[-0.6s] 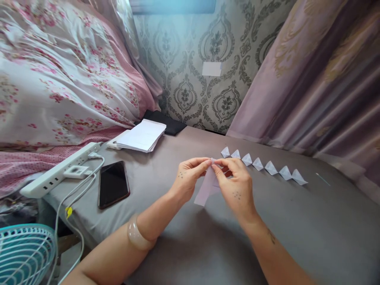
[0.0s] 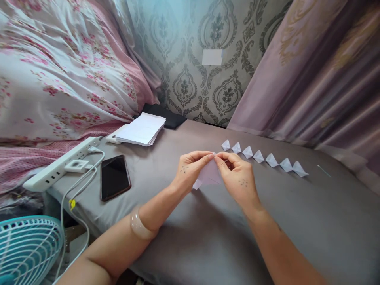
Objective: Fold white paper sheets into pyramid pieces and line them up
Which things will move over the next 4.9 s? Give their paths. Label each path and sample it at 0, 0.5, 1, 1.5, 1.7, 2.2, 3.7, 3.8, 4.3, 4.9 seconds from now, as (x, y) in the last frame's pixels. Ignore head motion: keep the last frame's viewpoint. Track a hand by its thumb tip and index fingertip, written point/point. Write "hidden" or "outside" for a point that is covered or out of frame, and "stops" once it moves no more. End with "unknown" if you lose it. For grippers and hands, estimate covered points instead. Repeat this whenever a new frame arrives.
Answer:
folded white paper: (208, 173) (209, 175) (206, 170) (206, 172) (209, 176) (210, 176) (204, 180) (203, 181) (210, 181) (211, 182)
left hand: (215, 156)/(214, 155) (216, 156)/(216, 157) (212, 152)/(211, 153) (208, 149)/(208, 151) (210, 150)/(208, 151) (213, 155)/(210, 155) (210, 153)/(208, 157) (211, 153)/(208, 156) (214, 157)/(210, 160) (214, 159)/(210, 162)
right hand: (216, 157)/(214, 159) (217, 157)/(215, 160) (213, 156)/(210, 157) (210, 158)/(214, 160) (207, 158)/(210, 154) (207, 160)/(212, 155) (215, 170)/(204, 154) (215, 170)/(203, 156) (212, 159)/(209, 163) (212, 163)/(209, 167)

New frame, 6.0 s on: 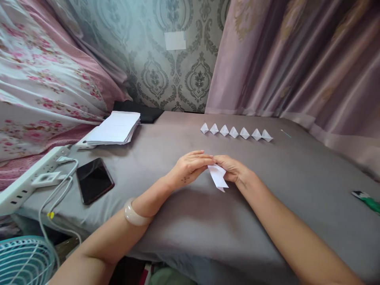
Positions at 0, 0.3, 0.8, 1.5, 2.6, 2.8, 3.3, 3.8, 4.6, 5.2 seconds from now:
folded white paper: (217, 176) (213, 156) (208, 164) (187, 143) (184, 143) (185, 144) (184, 145) (189, 142) (200, 141) (199, 148)
left hand: (207, 168)/(217, 166) (207, 158)/(209, 156) (209, 157)/(207, 159) (182, 134)/(184, 133) (184, 137)/(181, 132) (184, 137)/(183, 133) (185, 138)/(183, 132) (190, 134)/(189, 128) (202, 132)/(201, 127) (202, 134)/(201, 130)
right hand: (203, 160)/(206, 161) (206, 155)/(208, 161) (208, 153)/(208, 148) (192, 144)/(192, 142) (190, 144)/(183, 137) (190, 142)/(184, 134) (189, 144)/(183, 134) (193, 137)/(188, 128) (203, 132)/(200, 128) (202, 132)/(200, 133)

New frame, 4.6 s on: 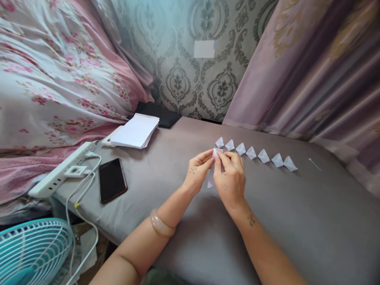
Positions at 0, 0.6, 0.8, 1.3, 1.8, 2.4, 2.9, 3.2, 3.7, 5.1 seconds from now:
folded white paper: (214, 167) (211, 175) (211, 175) (212, 175) (208, 175) (207, 176) (205, 178) (206, 176) (207, 177) (199, 173)
left hand: (218, 160)/(217, 152) (217, 161)/(217, 155) (217, 161)/(217, 155) (217, 162)/(217, 157) (209, 155)/(210, 157) (207, 154)/(208, 157) (206, 154)/(206, 156) (208, 155)/(208, 157) (208, 157)/(207, 158) (204, 154)/(204, 156)
right hand: (218, 159)/(215, 152) (218, 158)/(215, 157) (218, 157)/(215, 156) (218, 157)/(214, 159) (211, 161)/(207, 160) (210, 162)/(213, 174) (204, 166)/(203, 162) (204, 164)/(204, 164) (206, 159)/(208, 156) (207, 168)/(201, 153)

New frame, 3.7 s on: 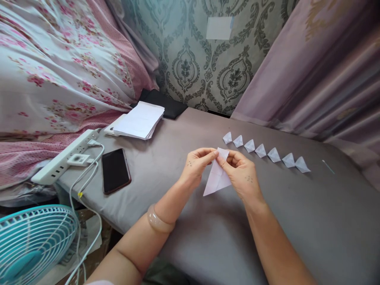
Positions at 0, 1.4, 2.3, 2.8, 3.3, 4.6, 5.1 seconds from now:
folded white paper: (217, 174) (209, 170) (214, 178) (215, 179) (218, 184) (236, 182) (233, 182)
left hand: (220, 153)/(218, 154) (215, 150)/(215, 151) (219, 155)/(214, 157) (219, 156)/(214, 160) (223, 163)/(216, 165) (237, 177)/(235, 176) (237, 188)/(236, 181)
right hand: (218, 156)/(218, 152) (218, 165)/(212, 148) (217, 159)/(215, 161) (215, 161)/(213, 164) (218, 168)/(218, 171) (243, 168)/(239, 168) (239, 168)/(236, 166)

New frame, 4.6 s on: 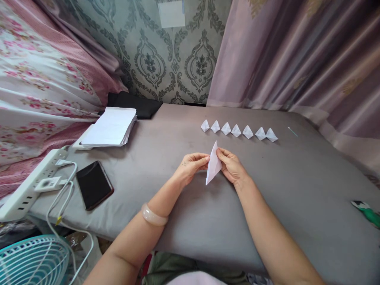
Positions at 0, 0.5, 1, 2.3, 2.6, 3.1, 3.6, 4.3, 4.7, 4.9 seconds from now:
folded white paper: (213, 164) (211, 164) (203, 151) (202, 154) (202, 155) (202, 154) (206, 159) (210, 160) (211, 166) (207, 166)
left hand: (212, 159)/(212, 159) (215, 168)/(214, 163) (202, 159)/(206, 157) (202, 153)/(205, 150) (195, 150)/(201, 151) (199, 147)/(200, 151) (204, 151)/(206, 153) (207, 153)/(208, 155) (203, 159)/(203, 161) (199, 160)/(200, 163)
right hand: (216, 150)/(215, 151) (214, 151)/(212, 149) (204, 158)/(208, 147) (216, 159)/(205, 146) (217, 160)/(204, 148) (214, 161)/(208, 148) (213, 153)/(211, 154) (217, 149)/(214, 148) (210, 152)/(210, 155) (208, 154)/(207, 154)

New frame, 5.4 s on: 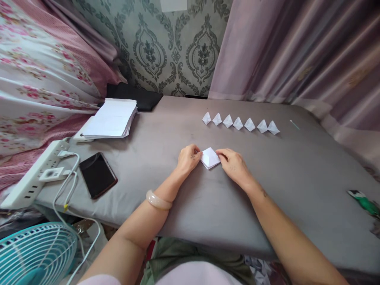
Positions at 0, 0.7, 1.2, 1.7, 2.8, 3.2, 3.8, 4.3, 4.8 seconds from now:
left hand: (201, 153)/(200, 152) (201, 154)/(200, 153) (201, 154)/(197, 155) (196, 157)/(203, 156) (203, 156)/(207, 159) (201, 163)/(205, 159) (203, 157)/(202, 158) (200, 155)/(200, 156) (199, 153)/(198, 156)
right hand: (221, 155)/(213, 152) (213, 169)/(207, 160) (211, 171)/(207, 160) (211, 170)/(207, 160) (213, 159)/(212, 162) (218, 165)/(208, 159) (216, 159)/(211, 160) (219, 155)/(219, 160) (219, 154)/(220, 161)

